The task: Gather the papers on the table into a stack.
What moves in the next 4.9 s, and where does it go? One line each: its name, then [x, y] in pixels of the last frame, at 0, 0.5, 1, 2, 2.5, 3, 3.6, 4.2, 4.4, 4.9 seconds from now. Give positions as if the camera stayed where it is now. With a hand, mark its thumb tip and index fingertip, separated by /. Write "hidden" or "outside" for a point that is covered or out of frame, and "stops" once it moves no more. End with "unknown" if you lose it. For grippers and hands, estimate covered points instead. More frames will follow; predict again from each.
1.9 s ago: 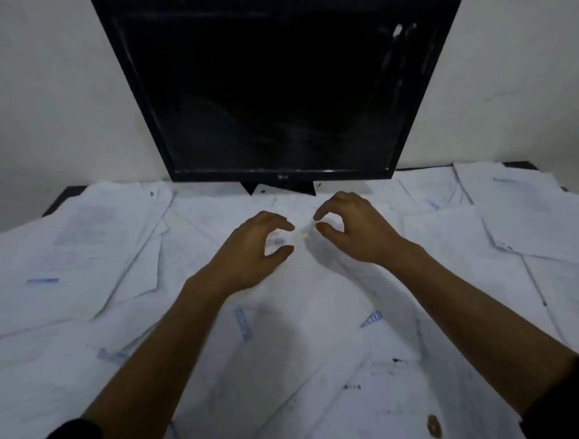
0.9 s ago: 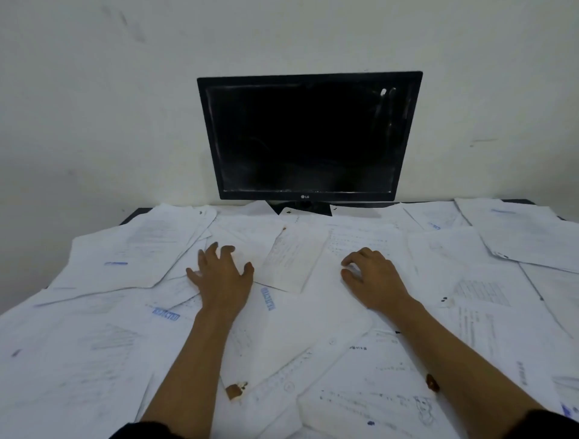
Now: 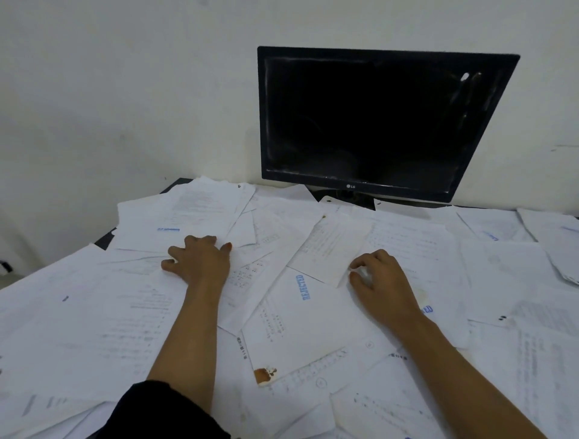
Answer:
stack of white papers with blue REJECTED stamp: [185, 215] [209, 221] [234, 225] [271, 231] [285, 241] [311, 242] [304, 233] [312, 226] [317, 226] [325, 216]
left hand: [228, 243]/[209, 240] [247, 236]/[230, 229] [264, 238]/[246, 229] [288, 256]/[247, 242] [275, 254]/[233, 242] [284, 246]/[264, 231] [274, 235]/[257, 226] [277, 247]/[281, 238] [274, 234]/[275, 232] [276, 254]/[253, 243]
right hand: [354, 274]/[352, 270] [354, 273]/[352, 271] [352, 270]/[350, 266] [357, 266]/[357, 261] [355, 264]/[357, 253] [381, 259]/[375, 248] [339, 276]/[338, 255] [359, 261]/[368, 232] [372, 254]/[366, 244] [380, 250]/[374, 239]

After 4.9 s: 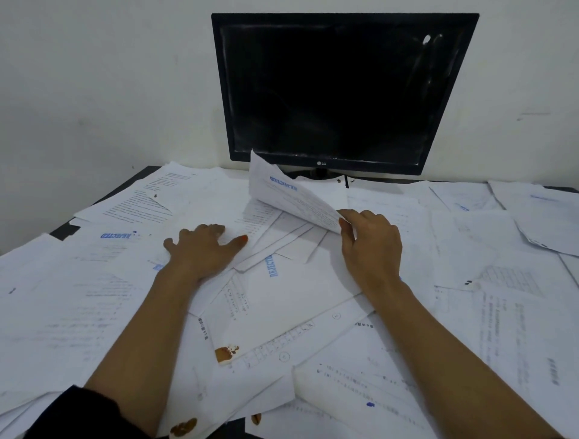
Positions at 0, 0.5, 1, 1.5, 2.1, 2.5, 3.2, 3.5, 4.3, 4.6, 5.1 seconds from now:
stack of white papers with blue REJECTED stamp: [294, 194] [288, 204] [279, 206] [269, 223] [260, 235] [279, 248] [302, 240] [326, 234] [297, 259] [296, 259] [289, 252]
left hand: [243, 233]/[221, 225] [227, 237]/[174, 225] [220, 224]/[208, 207] [204, 237]/[213, 235] [218, 234]/[217, 226] [228, 246]/[241, 237] [239, 224]/[243, 219] [250, 237]/[213, 222] [244, 220]/[224, 204] [251, 216]/[227, 199] [242, 223]/[226, 201]
right hand: [347, 223]/[342, 212] [330, 226]/[330, 221] [342, 229]/[334, 220] [328, 255]/[305, 247] [323, 235]/[314, 220] [338, 238]/[349, 260] [349, 243]/[359, 210] [375, 234]/[373, 220] [345, 244]/[348, 235] [345, 243]/[345, 226] [335, 245]/[355, 206]

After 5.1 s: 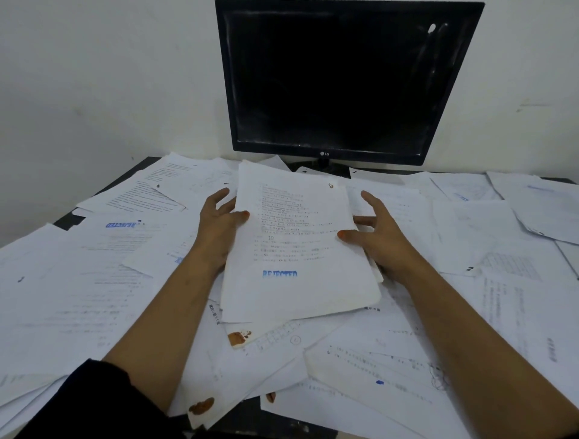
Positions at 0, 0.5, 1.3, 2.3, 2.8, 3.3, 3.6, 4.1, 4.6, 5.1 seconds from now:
stack of white papers with blue REJECTED stamp: [294, 240] [309, 234] [301, 237] [324, 200] [322, 199] [326, 220] [328, 219] [321, 220] [309, 225] [306, 232]
left hand: [247, 212]/[231, 190] [218, 213]/[185, 211] [264, 230]/[255, 221] [286, 236]/[282, 224] [279, 239]/[247, 213] [229, 212]/[192, 207] [252, 207]/[226, 193] [254, 213]/[246, 205] [261, 205]/[268, 208] [272, 227]/[285, 211]
right hand: [340, 233]/[359, 195] [360, 232]/[355, 217] [353, 228]/[345, 212] [369, 224]/[373, 209] [379, 223]/[373, 203] [390, 223]/[381, 204] [390, 222]/[380, 202] [388, 223]/[378, 203] [372, 224]/[364, 215] [360, 210]/[362, 208]

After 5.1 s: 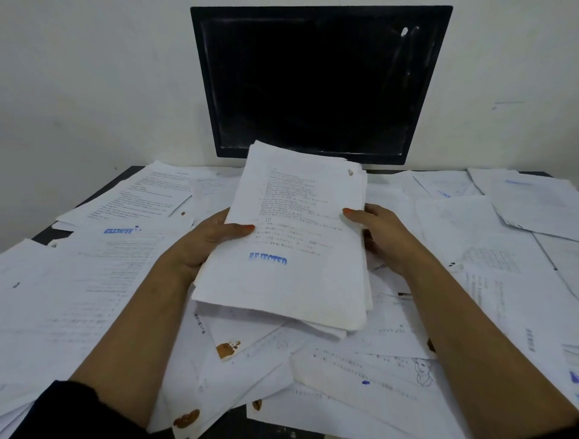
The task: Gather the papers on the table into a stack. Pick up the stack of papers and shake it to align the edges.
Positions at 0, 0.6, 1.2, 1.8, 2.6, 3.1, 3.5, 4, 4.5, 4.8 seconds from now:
stack of white papers with blue REJECTED stamp: [291, 235] [317, 191] [330, 163] [329, 161] [364, 203] [359, 225] [348, 243] [342, 241] [368, 235] [357, 242]
stamped white sheet with brown-stained corner: [246, 328] [246, 328] [246, 328] [246, 328] [246, 328] [246, 328] [256, 303] [250, 300] [262, 298] [247, 258]
white sheet with oval rust stain: [241, 369] [241, 369] [241, 369] [241, 369] [241, 369] [241, 369] [241, 369] [234, 381] [218, 381] [247, 346]
left hand: [255, 232]/[268, 216] [276, 209]/[272, 178] [288, 126]/[281, 109] [293, 170]/[284, 158] [277, 216]/[261, 200] [265, 230]/[241, 213] [272, 252]/[253, 226] [242, 239]/[248, 223] [247, 239]/[242, 243] [211, 225]/[214, 235]
right hand: [343, 212]/[346, 209] [369, 176]/[385, 150] [388, 135]/[401, 112] [377, 189]/[375, 171] [403, 224]/[403, 205] [403, 234]/[400, 217] [385, 234]/[380, 226] [380, 236]/[375, 225] [409, 234]/[409, 223] [396, 248]/[388, 233]

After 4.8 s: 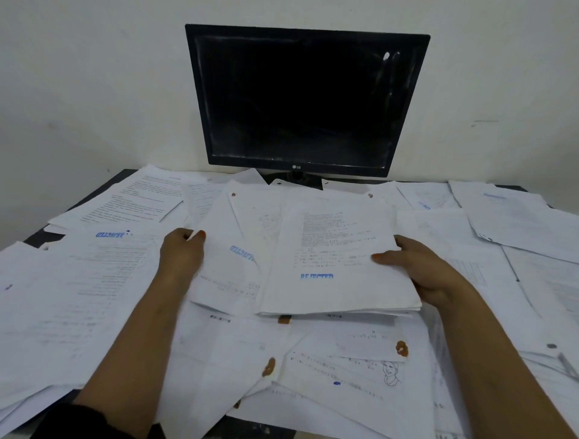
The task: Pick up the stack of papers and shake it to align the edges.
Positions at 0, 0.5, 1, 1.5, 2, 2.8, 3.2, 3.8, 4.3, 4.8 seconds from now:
stack of white papers with blue REJECTED stamp: [337, 252] [335, 265] [321, 254] [290, 279] [278, 255] [274, 259] [298, 211] [307, 184] [306, 184] [311, 152]
stamped white sheet with brown-stained corner: [231, 267] [229, 270] [227, 274] [211, 293] hidden hidden hidden hidden hidden hidden
white sheet with oval rust stain: [231, 348] [241, 329] [263, 338] [284, 341] [309, 343] [306, 344] [361, 368] hidden hidden hidden
left hand: [199, 232]/[202, 242] [215, 244]/[219, 239] [222, 247]/[230, 241] [229, 245]/[236, 238] [239, 240]/[238, 222] [244, 243]/[239, 220] [255, 207]/[252, 183] [271, 141]/[256, 123] [263, 135]/[251, 115] [269, 138]/[263, 128]
right hand: [372, 259]/[366, 244] [374, 252]/[365, 245] [357, 246]/[350, 239] [338, 273]/[328, 273] [328, 244]/[337, 229] [346, 270]/[338, 271] [355, 217]/[356, 201] [357, 169]/[359, 151] [376, 133]/[384, 120] [351, 150]/[356, 129]

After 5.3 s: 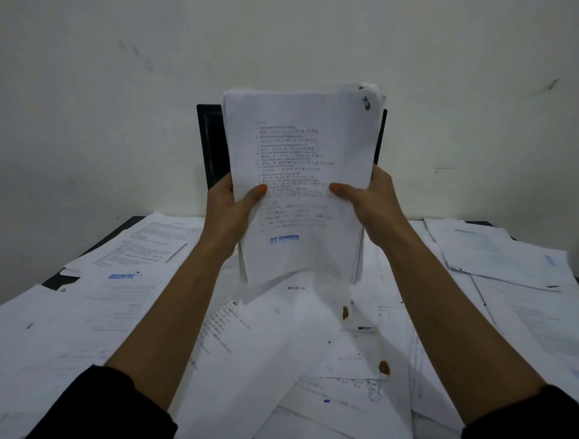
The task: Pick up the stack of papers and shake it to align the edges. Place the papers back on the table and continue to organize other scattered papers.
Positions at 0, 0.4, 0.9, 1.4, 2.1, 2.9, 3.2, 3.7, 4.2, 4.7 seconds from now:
stack of white papers with blue REJECTED stamp: [300, 186] [302, 192] [304, 194] [312, 189] [306, 224] [312, 227] [312, 225] [321, 252] [318, 283] [331, 279]
left hand: [265, 186]/[258, 171] [265, 186]/[259, 172] [263, 182]/[255, 168] [277, 203]/[271, 183] [273, 201]/[266, 189] [280, 220]/[274, 206] [280, 226]/[277, 214] [291, 255]/[288, 242] [285, 279]/[277, 261] [251, 270]/[226, 257]
right hand: [330, 186]/[340, 163] [338, 172]/[340, 164] [344, 182]/[347, 173] [344, 186]/[347, 176] [332, 213]/[339, 201] [335, 237]/[335, 219] [337, 235]/[341, 219] [346, 262]/[345, 248] [347, 284]/[357, 256] [364, 285]/[352, 265]

